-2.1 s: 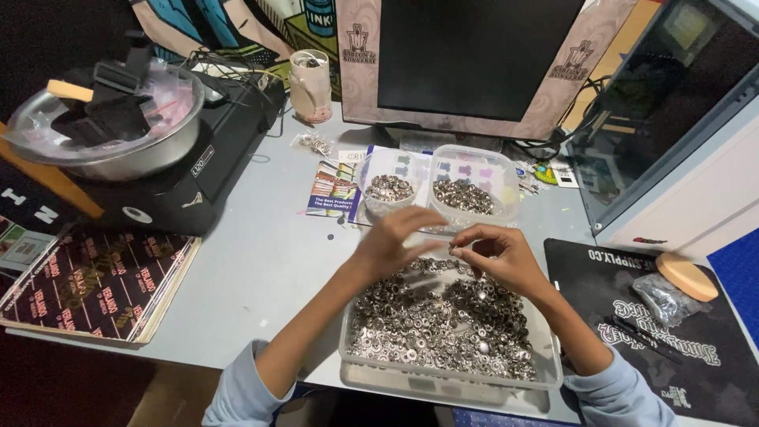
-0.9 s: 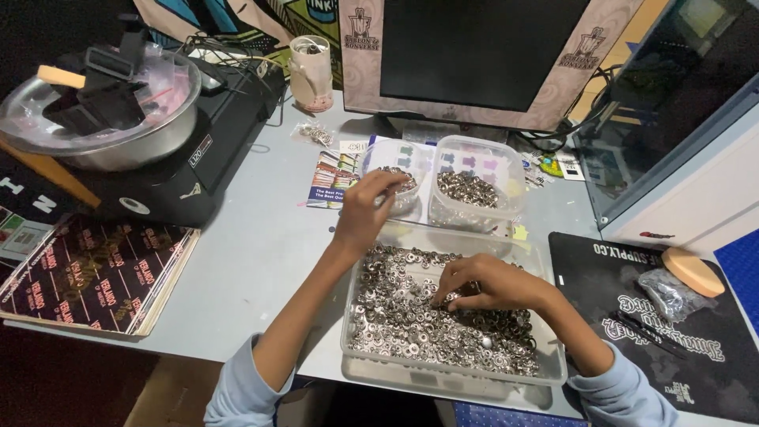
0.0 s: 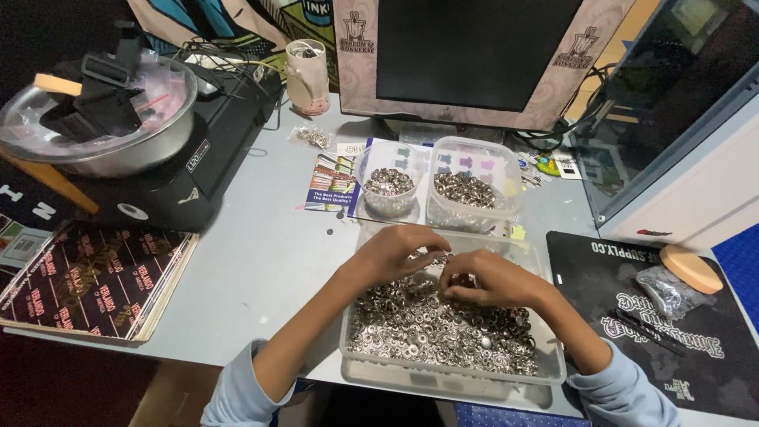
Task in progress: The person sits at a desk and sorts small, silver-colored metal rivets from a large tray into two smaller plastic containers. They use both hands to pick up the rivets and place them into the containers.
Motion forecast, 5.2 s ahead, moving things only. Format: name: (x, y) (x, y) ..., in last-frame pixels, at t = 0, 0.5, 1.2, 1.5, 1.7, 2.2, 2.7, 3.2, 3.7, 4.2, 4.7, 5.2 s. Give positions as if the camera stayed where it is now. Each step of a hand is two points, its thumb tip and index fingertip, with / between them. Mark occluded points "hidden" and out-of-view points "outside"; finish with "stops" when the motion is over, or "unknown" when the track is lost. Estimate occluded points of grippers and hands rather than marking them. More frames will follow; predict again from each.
small silver rivet: (442, 294) (448, 251) hidden hidden hidden hidden hidden hidden hidden hidden hidden hidden
small silver rivet: hidden hidden hidden hidden hidden hidden hidden hidden hidden (430, 256) (435, 233) (429, 228)
left hand: (439, 256)/(447, 250) (439, 254)/(443, 250) (433, 222)/(430, 214) (418, 209)/(418, 202) (418, 210)/(419, 199) (423, 217)/(425, 203) (425, 219)/(426, 205) (430, 222)/(429, 209) (423, 230)/(428, 224) (428, 237)/(430, 231) (432, 237)/(434, 229) (428, 227)/(433, 218)
right hand: (444, 295)/(436, 293) (452, 252)/(448, 247) (491, 213)/(484, 202) (406, 324)/(397, 294) (410, 358)/(370, 330) (506, 313)/(483, 326) (483, 354)/(470, 311) (421, 290)/(418, 289) (422, 291)/(423, 282) (430, 264)/(426, 259) (440, 238)/(436, 228) (438, 244)/(432, 236)

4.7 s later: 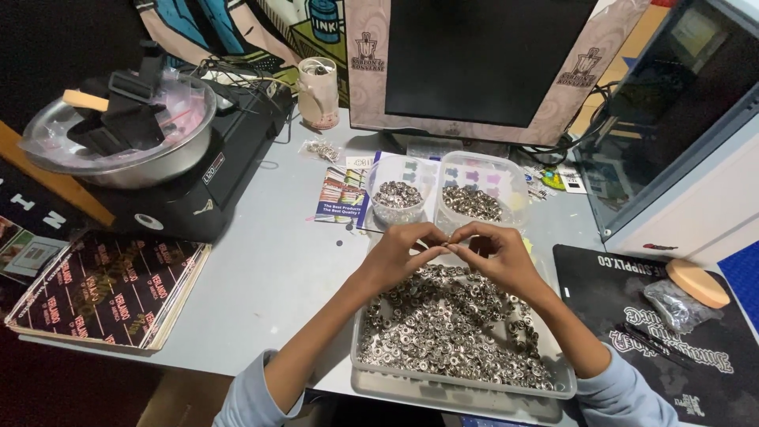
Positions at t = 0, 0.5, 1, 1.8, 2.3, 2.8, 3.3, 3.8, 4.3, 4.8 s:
small silver rivet: (447, 246) (441, 241) (417, 205) hidden hidden hidden hidden hidden hidden hidden
small silver rivet: hidden hidden hidden (455, 284) (451, 247) (453, 247) (434, 229) hidden hidden hidden
small silver rivet: hidden hidden hidden hidden hidden hidden hidden (453, 291) (446, 252) (445, 246)
left hand: (444, 250)/(446, 241) (439, 240)/(445, 231) (412, 216)/(418, 204) (433, 232)/(435, 227) (449, 243)/(455, 234) (448, 249)/(453, 240) (435, 234)/(436, 227) (413, 216)/(413, 183) (451, 256)/(457, 238) (441, 249)/(447, 242)
right hand: (452, 251)/(448, 241) (450, 257)/(444, 249) (450, 283)/(436, 280) (462, 290)/(455, 282) (452, 253)/(460, 243) (456, 246)/(473, 236) (451, 269)/(445, 260) (459, 296)/(450, 292) (449, 261)/(447, 251) (451, 254)/(443, 242)

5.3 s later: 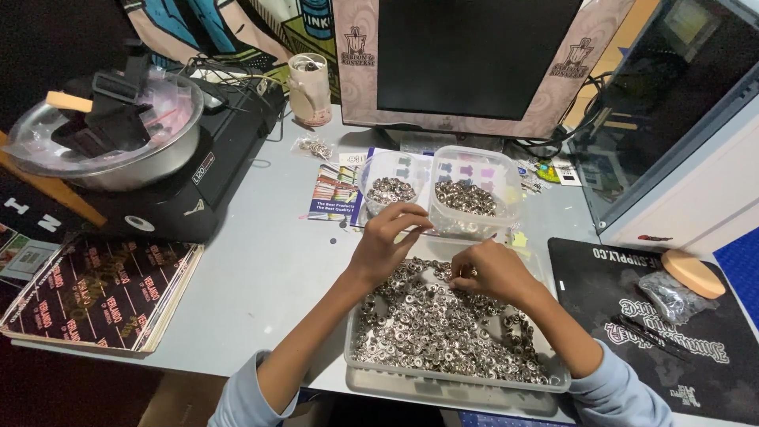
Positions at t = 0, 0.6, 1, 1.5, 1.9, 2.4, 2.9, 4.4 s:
small silver rivet: hidden (451, 286) (444, 241) (440, 244) (403, 200) hidden hidden hidden
small silver rivet: hidden hidden hidden hidden hidden (445, 295) (438, 255) hidden
left hand: (422, 229)/(430, 227) (399, 213)/(412, 191) (441, 249)/(449, 231) (435, 244)/(440, 239) (398, 211)/(409, 199) (415, 223)/(421, 217) (445, 258)/(445, 243) (424, 228)/(434, 215)
right hand: (454, 284)/(451, 280) (452, 291)/(449, 286) (449, 251)/(445, 244) (445, 248)/(438, 241) (436, 328)/(417, 305) (443, 298)/(440, 292) (443, 261)/(440, 254) (439, 271)/(429, 264)

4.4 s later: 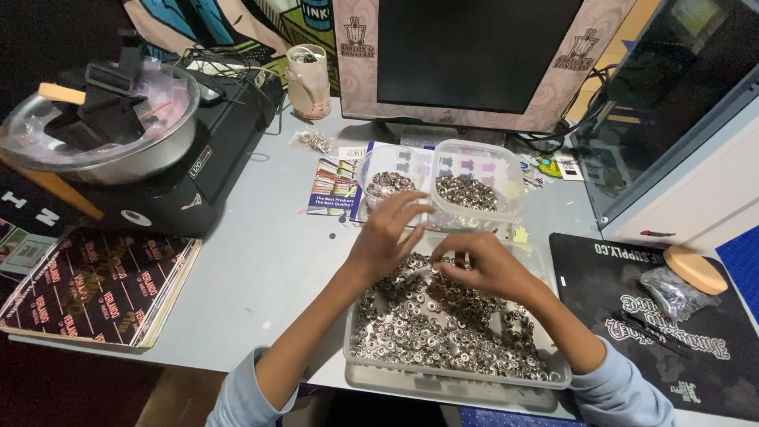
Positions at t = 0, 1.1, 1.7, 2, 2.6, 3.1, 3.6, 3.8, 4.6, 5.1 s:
small silver rivet: hidden hidden (444, 306) (443, 304) (446, 306) (441, 236) hidden hidden hidden hidden
small silver rivet: hidden hidden hidden hidden hidden hidden hidden (432, 250) (420, 225) hidden
left hand: (424, 223)/(434, 210) (418, 292)/(417, 277) (411, 283)/(417, 274) (409, 281)/(415, 273) (414, 274)/(420, 265) (412, 273)/(415, 272) (420, 269)/(427, 263) (426, 252)/(432, 248) (418, 228)/(426, 227) (412, 219)/(419, 187)
right hand: (439, 266)/(429, 260) (471, 220)/(469, 197) (444, 305)/(440, 291) (443, 306)/(438, 295) (452, 309)/(449, 303) (450, 243)/(444, 236) (468, 225)/(464, 197) (464, 224)/(458, 211) (450, 249)/(438, 247) (446, 271)/(431, 258)

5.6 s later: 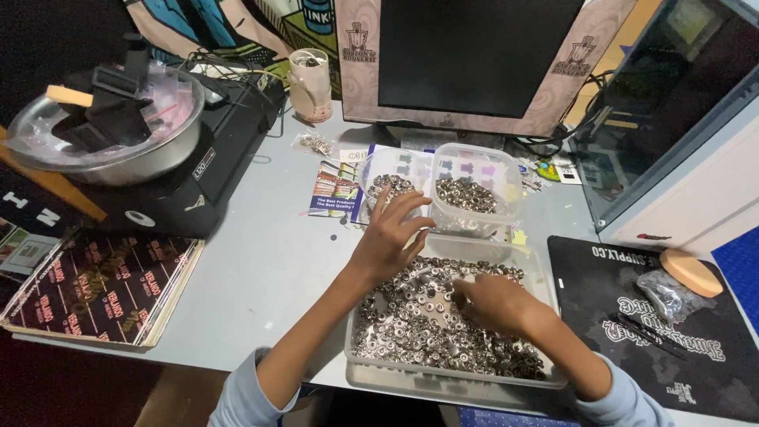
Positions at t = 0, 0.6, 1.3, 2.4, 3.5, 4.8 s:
small silver rivet: hidden hidden (428, 248) (416, 220) hidden hidden
left hand: (426, 232)/(432, 227) (427, 234)/(435, 232) (425, 236)/(437, 232) (415, 222)/(421, 211) (427, 253)/(432, 246) (425, 262)/(429, 252)
right hand: (466, 308)/(457, 296) (414, 326)/(402, 313) (434, 255)/(426, 250) (442, 242)/(438, 232) (440, 300)/(431, 287) (489, 214)/(480, 195)

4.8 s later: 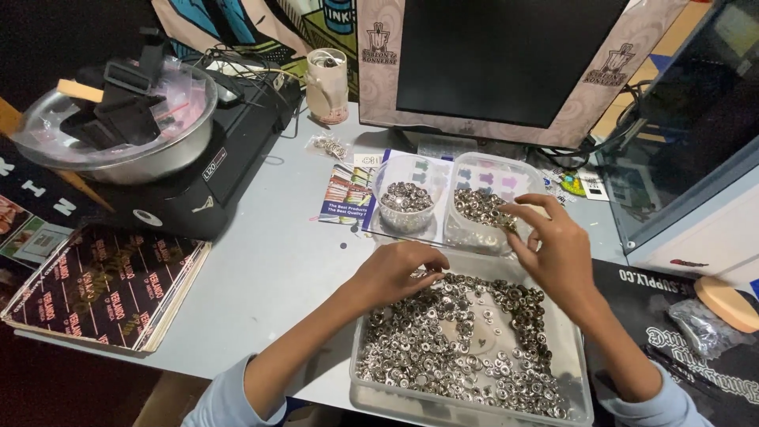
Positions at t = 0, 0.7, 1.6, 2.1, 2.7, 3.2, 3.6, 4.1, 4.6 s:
small silver rivet: hidden (449, 281) (440, 259) (425, 237) hidden hidden hidden hidden hidden
small silver rivet: hidden hidden hidden hidden (448, 280) (448, 269) (435, 257) hidden hidden
small silver rivet: hidden hidden hidden hidden hidden hidden hidden (450, 303) (450, 266)
left hand: (440, 278)/(444, 268) (440, 285)/(443, 281) (439, 264)/(437, 256) (425, 242)/(436, 232) (438, 252)/(444, 220) (446, 272)/(448, 267) (437, 262)/(443, 254) (422, 238)/(426, 193) (447, 279)/(455, 253)
right hand: (512, 232)/(503, 210) (460, 311)/(457, 307) (456, 278)/(449, 270) (458, 315)/(445, 308) (456, 288)/(448, 282) (454, 271)/(448, 266) (458, 292)/(454, 288) (462, 313)/(455, 306) (457, 268)/(452, 262)

